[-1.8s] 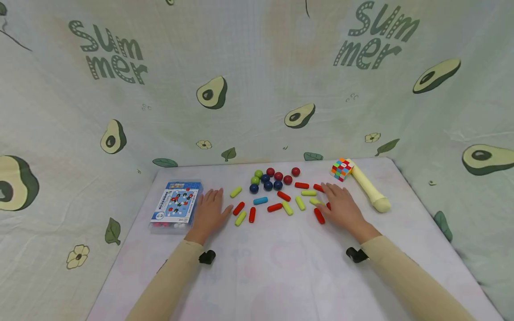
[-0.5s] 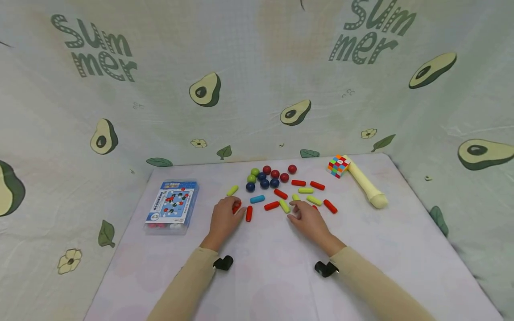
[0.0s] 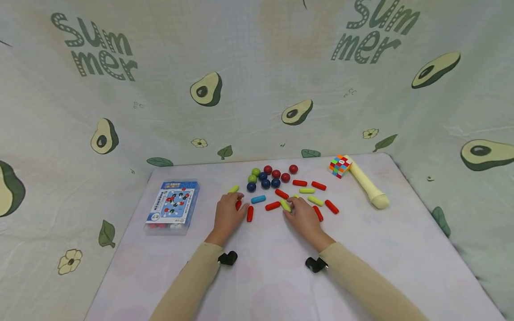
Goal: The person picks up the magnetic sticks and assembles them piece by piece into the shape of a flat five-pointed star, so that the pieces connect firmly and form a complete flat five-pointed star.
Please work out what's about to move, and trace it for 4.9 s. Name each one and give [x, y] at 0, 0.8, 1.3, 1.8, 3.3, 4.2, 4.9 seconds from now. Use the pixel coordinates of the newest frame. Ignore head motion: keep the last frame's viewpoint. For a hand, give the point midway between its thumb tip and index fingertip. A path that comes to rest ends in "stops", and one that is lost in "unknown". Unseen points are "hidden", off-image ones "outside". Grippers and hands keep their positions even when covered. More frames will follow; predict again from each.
yellow-green magnetic stick: [285, 205] [288, 211] [289, 215] [290, 215] [294, 222] stops
dark blue magnetic ball: [251, 186] [252, 186] [251, 185] [251, 186] [278, 214] [282, 215] [284, 213]
left hand: [246, 202] [252, 186] [254, 187] [253, 187] [281, 216] [284, 217] [275, 212]
right hand: [287, 210] [289, 214] [290, 218] [290, 217] [295, 226] [292, 226] [294, 223]

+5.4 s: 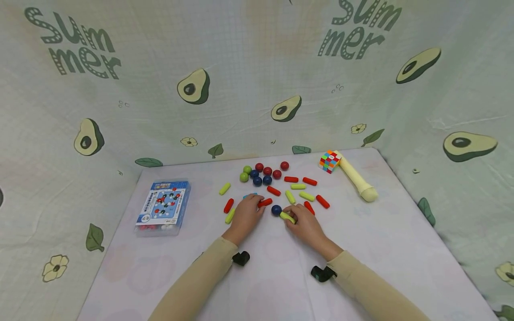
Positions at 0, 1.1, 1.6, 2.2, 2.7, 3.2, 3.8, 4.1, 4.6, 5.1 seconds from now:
red magnetic stick: [265, 202] [263, 208] [264, 214] [265, 216] [263, 217] hidden hidden hidden [261, 221] [261, 221]
left hand: [266, 206] [266, 210] [265, 216] [266, 219] [267, 219] [271, 210] stops
right hand: [286, 219] [286, 219] [286, 219] [283, 219] [281, 220] [280, 220] [279, 220] [281, 214] [282, 192] [281, 176]

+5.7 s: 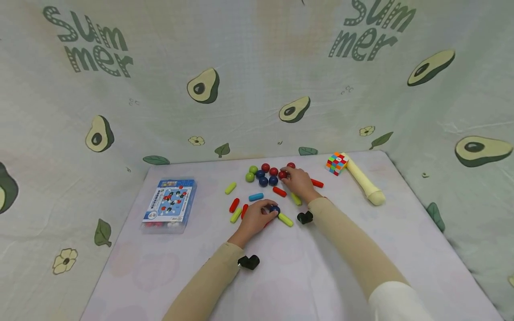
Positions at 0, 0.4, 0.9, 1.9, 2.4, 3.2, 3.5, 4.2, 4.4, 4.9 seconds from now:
red magnetic ball: [283, 175] [283, 176] [284, 179] [294, 213] [299, 221] stops
left hand: [279, 211] [279, 211] [279, 212] [279, 211] [279, 211] [280, 210] [279, 209] [277, 210] [275, 211] [267, 211]
right hand: [284, 176] [284, 177] [284, 181] [294, 217] [299, 225] [298, 231] [298, 231] [298, 229] [299, 229] [294, 222]

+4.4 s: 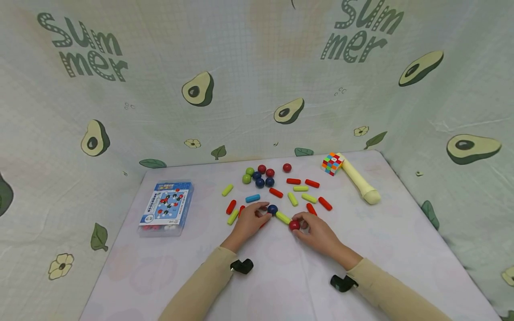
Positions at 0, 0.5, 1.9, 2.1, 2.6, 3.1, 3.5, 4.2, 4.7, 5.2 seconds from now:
green magnetic ball: [247, 179] [247, 179] [247, 179] [247, 179] [246, 178] [247, 179] [247, 180] [255, 193] [254, 213] [253, 223]
left hand: [272, 212] [264, 212] [243, 184] [244, 179] [247, 179] [247, 180] [247, 181] [255, 195] [257, 216] [256, 226]
right hand: [295, 229] [290, 222] [272, 211] stops

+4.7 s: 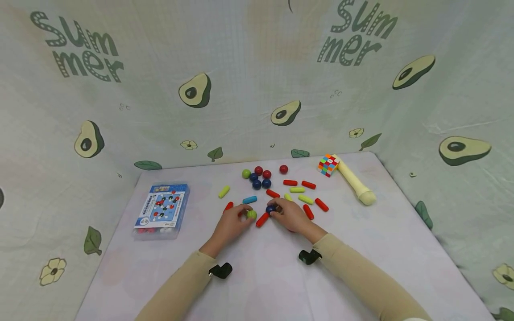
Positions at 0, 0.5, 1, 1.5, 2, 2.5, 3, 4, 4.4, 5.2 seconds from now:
green magnetic ball: [251, 215] [251, 225] stops
left hand: [255, 217] [253, 228] [256, 230] [256, 230] [255, 227] [253, 224] [238, 218] [239, 218] [241, 219] [242, 221]
right hand: [270, 211] [270, 212] [270, 211] [277, 215] [290, 225] stops

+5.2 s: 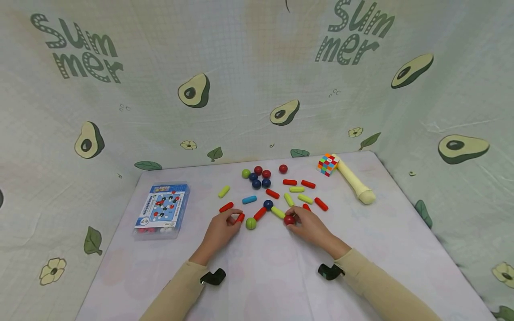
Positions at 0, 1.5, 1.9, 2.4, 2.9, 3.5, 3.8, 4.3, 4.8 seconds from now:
red magnetic stick: [240, 218] [247, 239] [244, 241] [247, 238] stops
red magnetic stick: [306, 207] [306, 207] [306, 207] [306, 207] [306, 207] [307, 209] [307, 209] [305, 219] [301, 228]
left hand: [242, 221] [249, 230] [252, 228] [249, 226] stops
right hand: [288, 223] [288, 224] [287, 226] [286, 226] [289, 223] [310, 213] [308, 213] [305, 223] [302, 231]

